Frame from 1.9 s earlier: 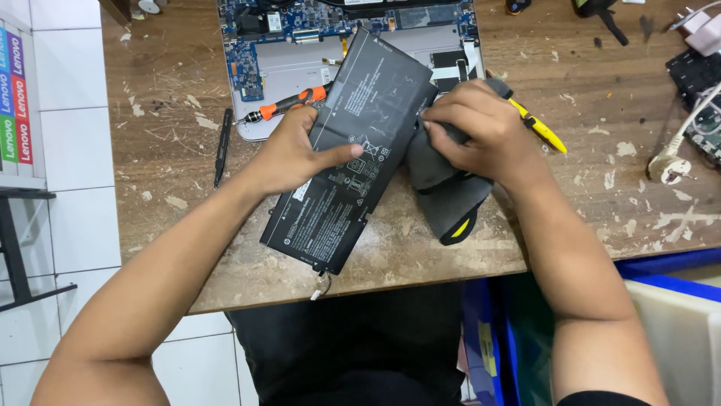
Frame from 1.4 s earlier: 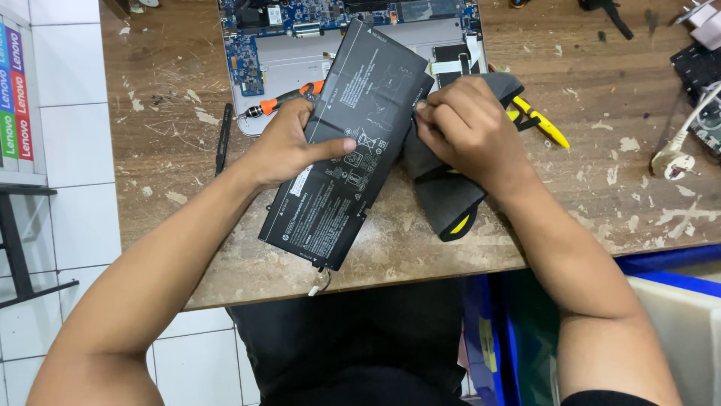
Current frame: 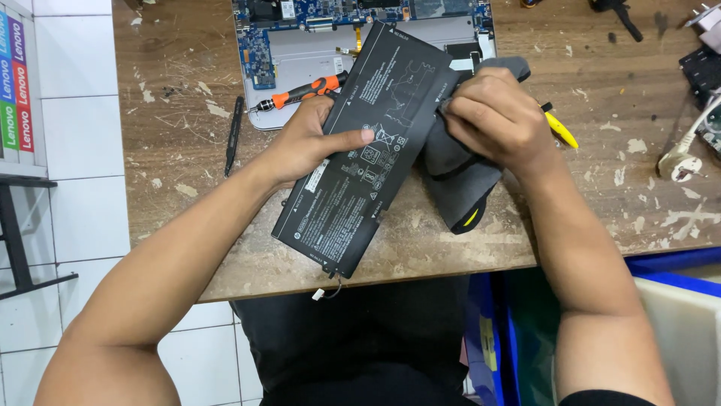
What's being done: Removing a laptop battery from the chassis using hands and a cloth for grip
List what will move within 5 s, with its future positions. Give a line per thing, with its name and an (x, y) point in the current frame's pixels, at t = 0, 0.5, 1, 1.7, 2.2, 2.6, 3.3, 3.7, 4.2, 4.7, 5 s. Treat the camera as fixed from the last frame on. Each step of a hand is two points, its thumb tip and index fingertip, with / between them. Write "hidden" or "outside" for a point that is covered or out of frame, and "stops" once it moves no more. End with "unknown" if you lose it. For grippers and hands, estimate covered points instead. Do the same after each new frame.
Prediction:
black laptop battery: (366, 149) (376, 140) (375, 143) (370, 148) (370, 155) (370, 160) (364, 175) (361, 185) (361, 184) (358, 178) (360, 171)
gray and yellow cloth: (464, 156) (468, 157) (466, 156) (466, 153) (471, 148) (473, 152) (477, 157) (482, 163) (481, 167) stops
left hand: (371, 138)/(371, 125) (375, 142)/(371, 129) (374, 144)/(374, 126) (374, 146)/(372, 131) (376, 154)/(379, 142) (379, 157)/(376, 143) (375, 176)/(373, 159) (377, 190)/(373, 178) (374, 189)/(374, 178) (369, 182)/(347, 174) (367, 172)/(349, 168)
right hand: (444, 106)/(453, 109) (451, 111)/(474, 106) (454, 99)/(461, 100) (451, 103)/(455, 105) (472, 78)/(480, 75) (465, 88)/(469, 96) (461, 113)/(463, 108) (458, 106)/(461, 103) (454, 113)/(457, 114) (464, 132)/(464, 127) (466, 128)/(472, 121)

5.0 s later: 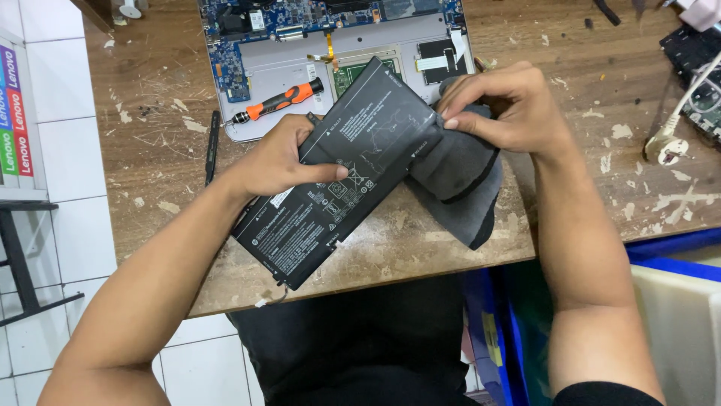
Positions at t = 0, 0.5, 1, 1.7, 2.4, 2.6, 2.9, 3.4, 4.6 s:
black laptop battery: (341, 175) (343, 168) (340, 161) (353, 162) (349, 163) (345, 171) stops
gray and yellow cloth: (460, 166) (456, 164) (458, 162) (443, 160) (442, 161) (443, 160) (440, 162) (444, 158) (442, 155)
left hand: (349, 175)/(330, 173) (352, 170)/(346, 165) (346, 153)/(345, 140) (362, 151)/(356, 135) (355, 139)/(336, 110) (349, 133)/(322, 86) (342, 128)/(320, 67) (337, 114)/(321, 63) (357, 144)/(335, 67)
right hand: (443, 125)/(449, 118) (442, 118)/(440, 112) (446, 113)/(451, 100) (432, 79)/(438, 72) (425, 84)/(434, 80) (427, 81)/(431, 78) (427, 82)/(429, 83) (434, 83)/(438, 83) (424, 96)/(426, 95)

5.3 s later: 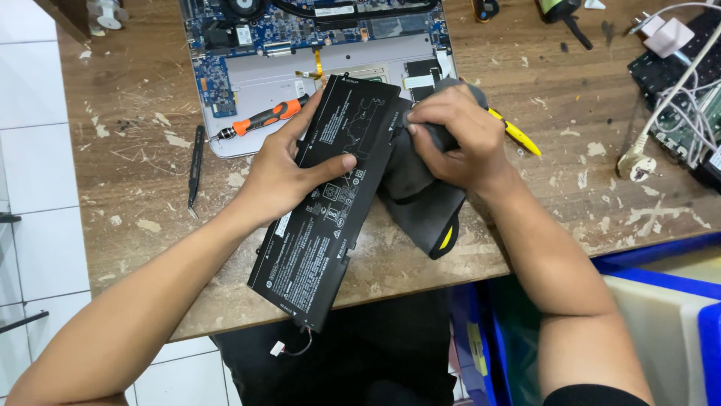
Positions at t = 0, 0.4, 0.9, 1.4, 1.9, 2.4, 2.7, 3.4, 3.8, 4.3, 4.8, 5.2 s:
black laptop battery: (330, 197) (328, 198) (331, 195) (332, 184) (330, 181) (328, 187) (324, 189) (319, 191) (321, 192) (321, 191) (302, 178) (294, 177)
gray and yellow cloth: (425, 175) (422, 176) (424, 177) (418, 182) (412, 194) (394, 204) (387, 208) (378, 203) (372, 207) (370, 204) (357, 189) (344, 196)
left hand: (353, 159)/(324, 84) (351, 159)/(322, 84) (350, 156)/(317, 84) (342, 150)/(296, 76) (341, 148)/(296, 75) (334, 144)/(298, 76) (329, 143)/(303, 79) (327, 139)/(315, 89) (335, 145)/(320, 86) (330, 142)/(318, 89) (308, 148)/(317, 85) (299, 144)/(328, 92)
right hand: (411, 121)/(413, 120) (406, 127)/(407, 126) (409, 120)/(409, 120) (403, 134)/(402, 135) (389, 141)/(389, 142) (382, 145)/(382, 148) (374, 147)/(374, 155) (373, 136)/(373, 139) (364, 155)/(366, 162) (365, 140)/(366, 153) (335, 124)/(338, 116) (326, 132)/(329, 135)

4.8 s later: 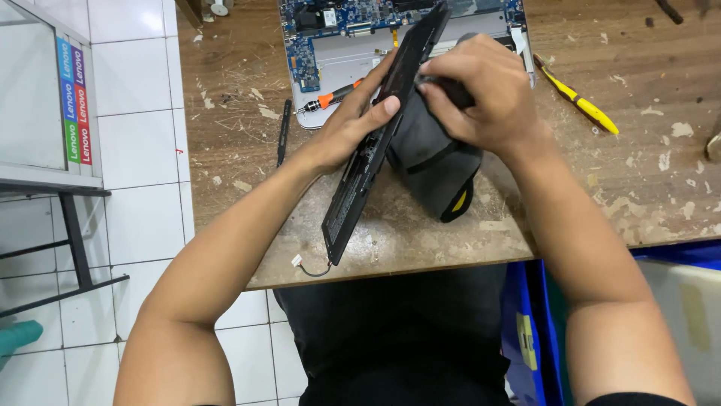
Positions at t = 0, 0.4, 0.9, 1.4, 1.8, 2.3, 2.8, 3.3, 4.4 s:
gray and yellow cloth: (437, 141) (425, 147) (423, 160) (424, 157) (414, 168) (422, 161) (425, 173) (423, 169) (420, 167)
left hand: (394, 101)/(399, 49) (388, 95)/(410, 55) (409, 95)/(404, 48) (404, 89)/(401, 43) (400, 85)/(402, 48) (400, 87)/(406, 52) (395, 90)/(407, 62) (397, 90)/(410, 61) (396, 80)/(407, 64)
right hand: (421, 78)/(427, 68) (413, 85)/(418, 86) (430, 104)/(430, 101) (433, 109)/(434, 110) (398, 134)/(397, 132) (406, 118)/(406, 117) (390, 141)/(390, 136) (405, 126)/(401, 126) (399, 115)/(402, 114)

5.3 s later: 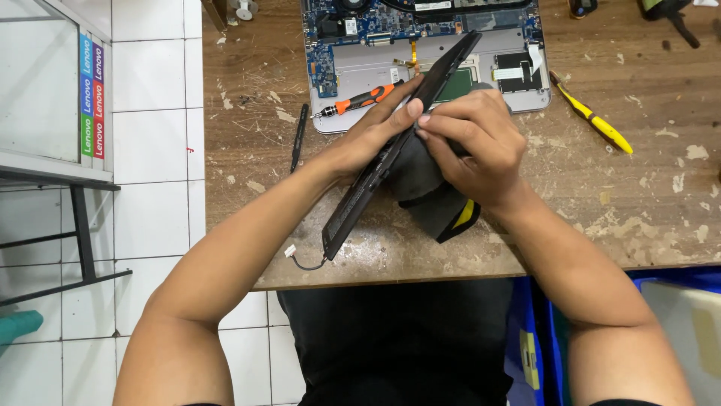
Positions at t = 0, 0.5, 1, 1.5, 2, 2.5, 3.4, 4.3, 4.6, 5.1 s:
black laptop battery: (397, 143) (393, 143) (393, 143) (393, 143) (397, 143) (396, 142) (391, 147) (388, 153) (379, 152) (374, 152)
gray and yellow cloth: (434, 171) (426, 185) (424, 191) (426, 188) (428, 188) (432, 181) (435, 176) (439, 173) (439, 173) (457, 158)
left hand: (416, 102)/(422, 78) (413, 92)/(417, 68) (412, 87)/(418, 67) (409, 87)/(414, 66) (415, 85)/(417, 64) (415, 93)/(427, 76) (422, 91)/(441, 94) (416, 100)/(444, 115) (406, 91)/(450, 111) (390, 101)/(434, 150)
right hand: (421, 121)/(427, 124) (402, 150)/(400, 150) (397, 160)/(393, 162) (404, 162)/(396, 162) (407, 154)/(402, 156) (410, 145)/(410, 147) (411, 131)/(415, 131) (413, 130)/(423, 128) (418, 126)/(425, 118) (450, 81)/(457, 86)

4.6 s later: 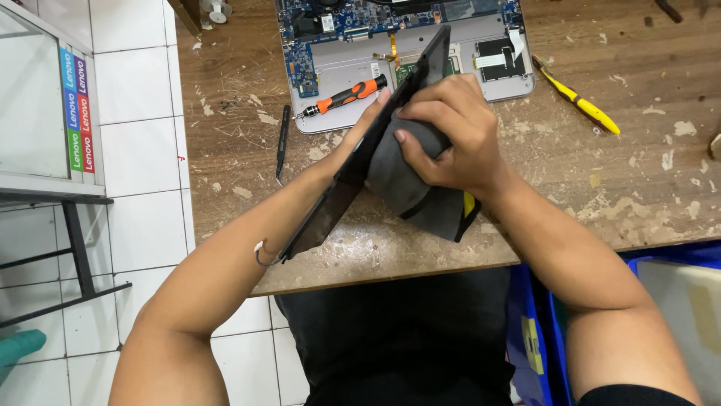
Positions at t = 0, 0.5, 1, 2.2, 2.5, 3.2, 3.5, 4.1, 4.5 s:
black laptop battery: (364, 152) (359, 153) (361, 158) (408, 137) (400, 116) (383, 75) (381, 64) (373, 59) (375, 60)
gray and yellow cloth: (421, 171) (441, 154) (446, 147) (401, 209) (404, 200) (463, 171) (463, 171) (450, 164) (447, 166)
left hand: (385, 90)/(432, 106) (371, 101)/(419, 147) (365, 94)/(389, 162) (409, 99)/(423, 79) (378, 84)/(384, 54) (360, 84)/(360, 65) (373, 108)/(356, 68) (376, 100)/(347, 66) (387, 109)/(351, 72)
right hand: (398, 126)/(404, 117) (428, 77)/(435, 82) (437, 66)/(442, 67) (371, 187)/(379, 191) (383, 192)/(362, 187) (441, 91)/(426, 99) (443, 90)/(425, 89) (427, 107)/(429, 103) (423, 128)/(431, 121)

